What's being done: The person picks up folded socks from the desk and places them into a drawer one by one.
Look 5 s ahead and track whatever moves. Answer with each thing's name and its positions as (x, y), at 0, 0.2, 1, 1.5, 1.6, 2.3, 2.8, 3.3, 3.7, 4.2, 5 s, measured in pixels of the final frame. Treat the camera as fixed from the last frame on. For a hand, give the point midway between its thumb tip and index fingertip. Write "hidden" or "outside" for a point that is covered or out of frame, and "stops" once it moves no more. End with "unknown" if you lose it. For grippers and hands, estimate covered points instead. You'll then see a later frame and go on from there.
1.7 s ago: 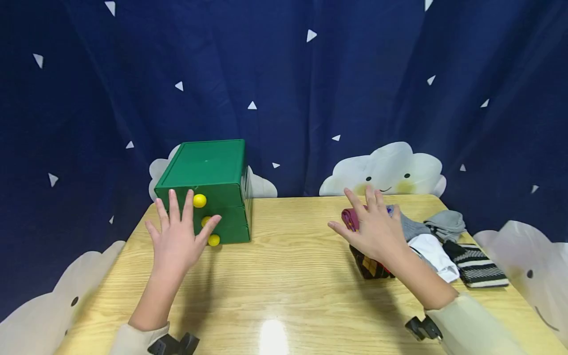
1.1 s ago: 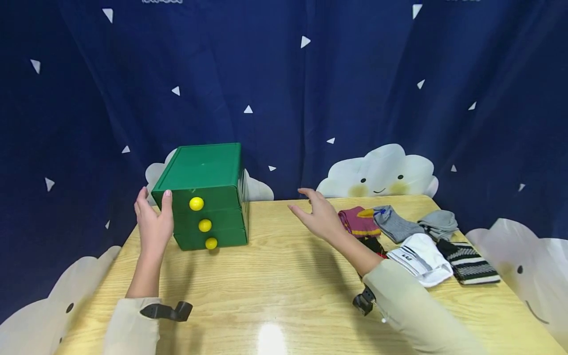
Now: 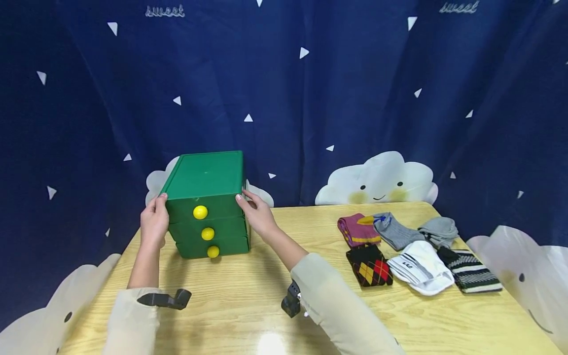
green plastic drawer cabinet: (207, 198) (210, 199) (244, 197) (269, 196) (271, 195) (283, 195) (281, 189) stops
green drawer with yellow knob: (203, 208) (207, 209) (244, 209) (271, 206) (275, 207) (285, 207) (286, 207) (286, 207) (285, 208) (284, 208) (286, 218)
left hand: (166, 193) (169, 192) (208, 189) (236, 186) (240, 186) (251, 186) stops
right hand: (243, 193) (247, 192) (285, 192) (312, 191) (316, 190) (328, 190) (328, 199) (301, 211) (288, 211) (285, 213) (287, 239)

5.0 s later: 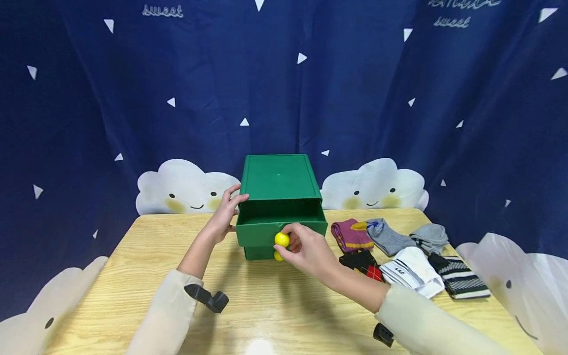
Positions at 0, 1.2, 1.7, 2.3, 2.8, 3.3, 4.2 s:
green drawer with yellow knob: (280, 222) (284, 240) stops
right hand: (282, 243) (287, 270) (288, 271) (294, 266) (322, 235) (361, 211) (440, 224)

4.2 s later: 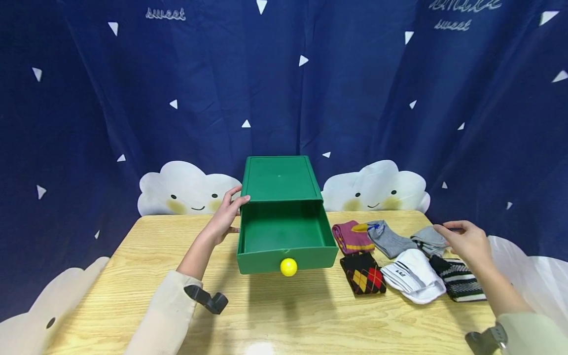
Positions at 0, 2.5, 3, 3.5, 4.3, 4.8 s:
black and white striped sock: (459, 280) hidden (457, 274) (457, 260) (440, 240) (429, 231)

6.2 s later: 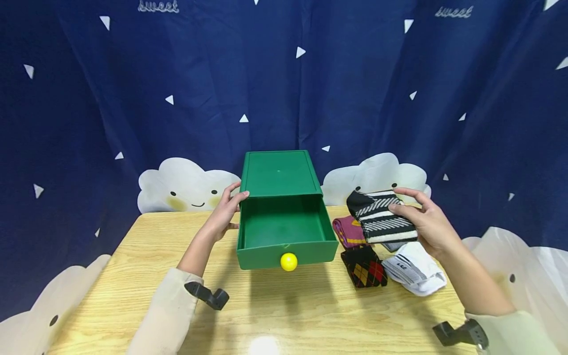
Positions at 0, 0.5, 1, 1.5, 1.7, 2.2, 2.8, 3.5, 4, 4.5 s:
black and white striped sock: (382, 217) (359, 217) (337, 217) (315, 219) (307, 219) (290, 223) (280, 223) (275, 224) stops
right hand: (394, 198) (370, 196) (347, 197) (327, 197) (319, 197) (299, 202) (289, 205) (287, 209) stops

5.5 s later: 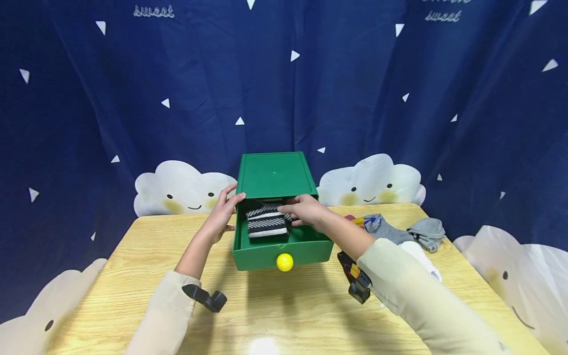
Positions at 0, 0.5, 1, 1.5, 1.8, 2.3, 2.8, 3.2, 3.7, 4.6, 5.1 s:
right hand: (286, 205) (286, 206) (302, 199) (334, 201) (357, 208) (388, 218) (392, 236) (381, 244) (370, 250) (364, 256) (356, 256)

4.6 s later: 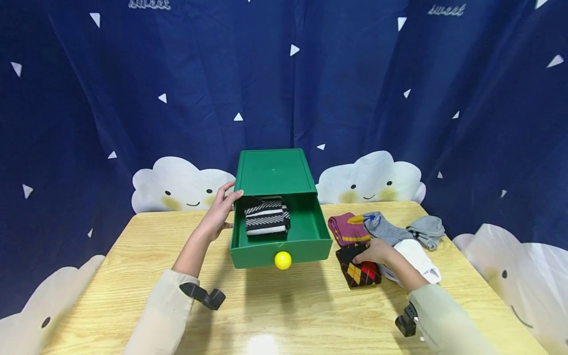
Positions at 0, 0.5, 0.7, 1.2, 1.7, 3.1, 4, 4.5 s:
black, red and yellow argyle sock: (358, 266) (353, 265) (351, 265) (353, 255) (361, 240) (299, 207) (287, 221) (286, 224)
right hand: (363, 254) (355, 254) (353, 254) (357, 239) (367, 222) (308, 185) (294, 202) (295, 208)

